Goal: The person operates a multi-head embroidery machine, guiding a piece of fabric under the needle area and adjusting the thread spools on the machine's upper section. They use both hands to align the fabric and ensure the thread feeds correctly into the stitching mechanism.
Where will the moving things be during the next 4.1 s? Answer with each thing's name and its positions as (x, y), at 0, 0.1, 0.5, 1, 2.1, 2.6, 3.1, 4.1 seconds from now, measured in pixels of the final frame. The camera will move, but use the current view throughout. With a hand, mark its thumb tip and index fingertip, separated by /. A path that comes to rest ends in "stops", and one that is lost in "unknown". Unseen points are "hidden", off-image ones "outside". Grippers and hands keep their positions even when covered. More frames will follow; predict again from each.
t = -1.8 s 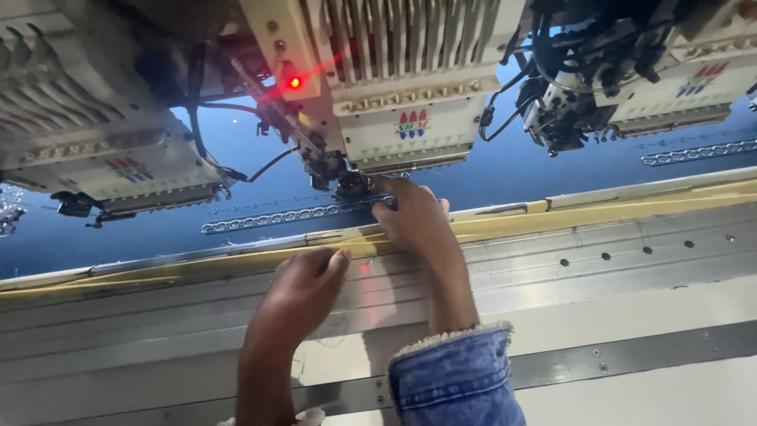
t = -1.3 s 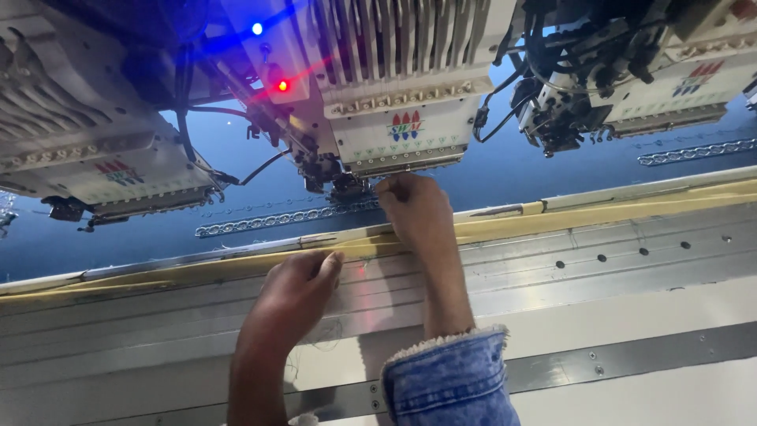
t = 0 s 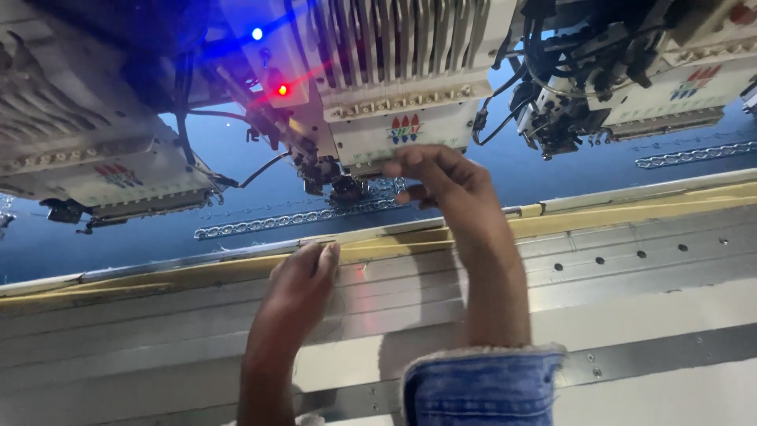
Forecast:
left hand: (334, 247)/(339, 280) (335, 235)/(344, 270) outside unknown
right hand: (411, 153)/(398, 158) (419, 180)/(407, 190) outside unknown

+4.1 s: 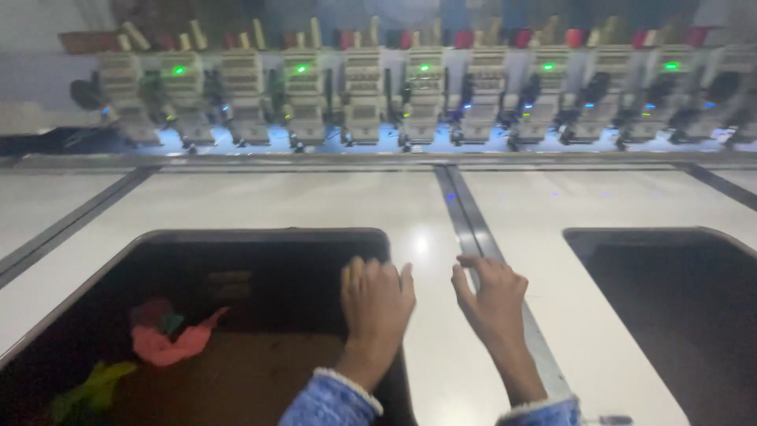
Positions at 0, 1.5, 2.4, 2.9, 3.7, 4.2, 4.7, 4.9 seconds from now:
small white thread tension knob: hidden (255, 33) (282, 50) stops
left hand: (408, 267)/(390, 281) (260, 82)/(259, 83) (281, 65)/(281, 67) stops
right hand: (458, 270)/(457, 263) (279, 82)/(277, 81) (285, 57)/(287, 50) (283, 56)/(284, 51) (285, 56)/(286, 51) (289, 58)/(288, 50) stops

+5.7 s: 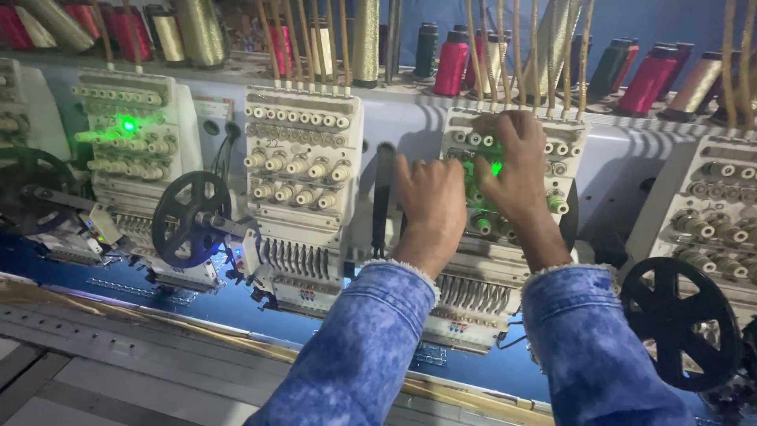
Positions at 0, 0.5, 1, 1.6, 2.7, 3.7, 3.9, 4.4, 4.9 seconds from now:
right hand: (480, 164)/(478, 128) (482, 161)/(483, 128) (487, 158)/(483, 138) (488, 154)/(480, 128) (467, 158)/(477, 125) (463, 158)/(486, 125) (463, 162)/(482, 125) (456, 156)/(485, 127) (456, 156)/(482, 128)

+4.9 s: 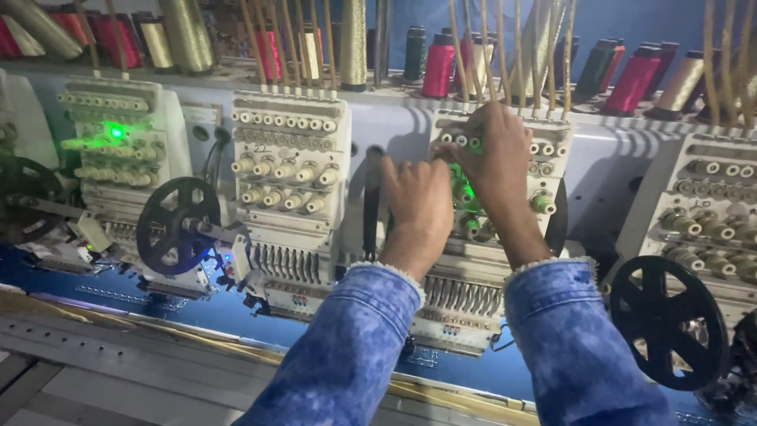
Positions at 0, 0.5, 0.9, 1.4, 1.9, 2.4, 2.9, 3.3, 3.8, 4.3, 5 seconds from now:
left hand: (429, 186)/(440, 188) (428, 181)/(441, 187) (427, 179)/(438, 187) (430, 179)/(439, 186) (428, 186)/(438, 187) (427, 188)/(437, 186) (428, 188)/(438, 188) (427, 186)/(439, 188) (428, 186)/(438, 188) (423, 190)/(435, 195) (467, 320)/(467, 286)
right hand: (444, 156)/(468, 128) (451, 157)/(470, 129) (454, 154)/(470, 131) (455, 153)/(477, 133) (446, 156)/(459, 129) (442, 145)/(452, 131) (447, 147)/(450, 131) (442, 150)/(450, 134) (447, 146)/(448, 133) (441, 154)/(449, 126) (431, 197)/(458, 205)

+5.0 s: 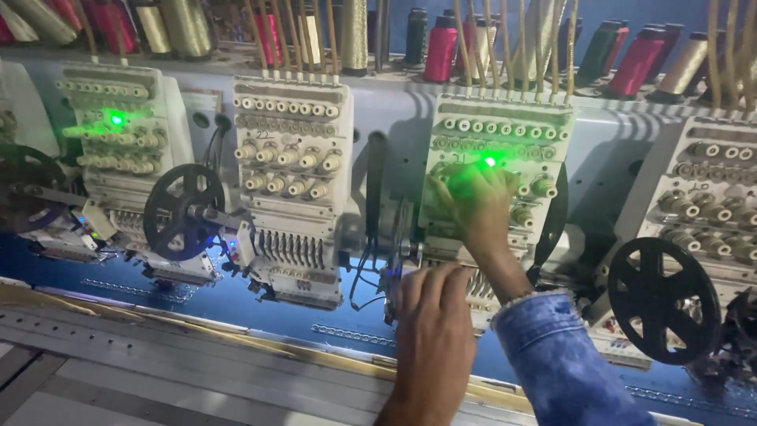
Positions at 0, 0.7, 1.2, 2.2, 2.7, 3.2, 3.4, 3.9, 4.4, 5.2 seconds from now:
left hand: (467, 301)/(468, 269) (466, 244)/(447, 205) (467, 270)/(453, 220) (399, 416)/(384, 371) (402, 415)/(385, 368) (409, 382)/(410, 377) (445, 344)/(450, 285) (451, 295)/(450, 256) (453, 289)/(453, 238) (448, 285)/(448, 238)
right hand: (432, 184)/(458, 191) (430, 193)/(454, 186) (435, 202)/(448, 196) (410, 331)/(414, 308) (411, 322)/(412, 306) (441, 260)/(438, 258) (436, 205)/(447, 194) (444, 200)/(451, 190) (450, 207)/(453, 187) (448, 198)/(458, 184)

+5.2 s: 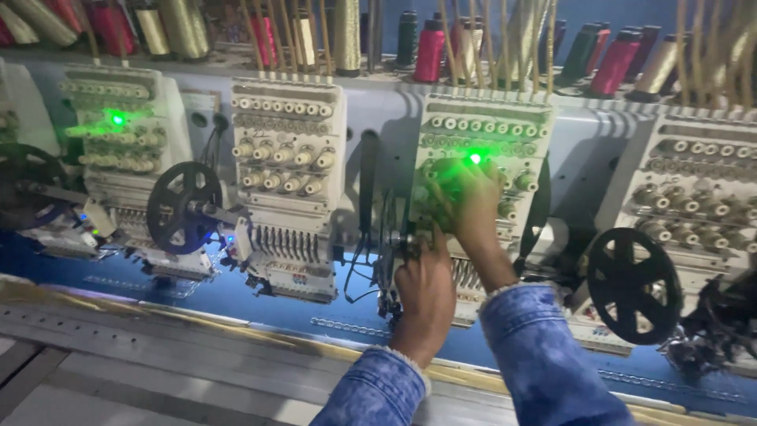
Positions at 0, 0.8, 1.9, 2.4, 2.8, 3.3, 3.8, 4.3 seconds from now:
left hand: (435, 271)/(435, 227) (437, 268)/(436, 236) (390, 407)/(375, 359) (389, 405)/(374, 360) (391, 404)/(375, 359) (390, 396)/(376, 354) (384, 391)/(374, 359) outside/(394, 404)
right hand: (435, 190)/(445, 176) (432, 191)/(439, 179) (409, 327)/(404, 301) (408, 325)/(401, 299) (421, 343)/(415, 324) (409, 368)/(425, 348) (407, 375)/(426, 348) outside/(438, 423)

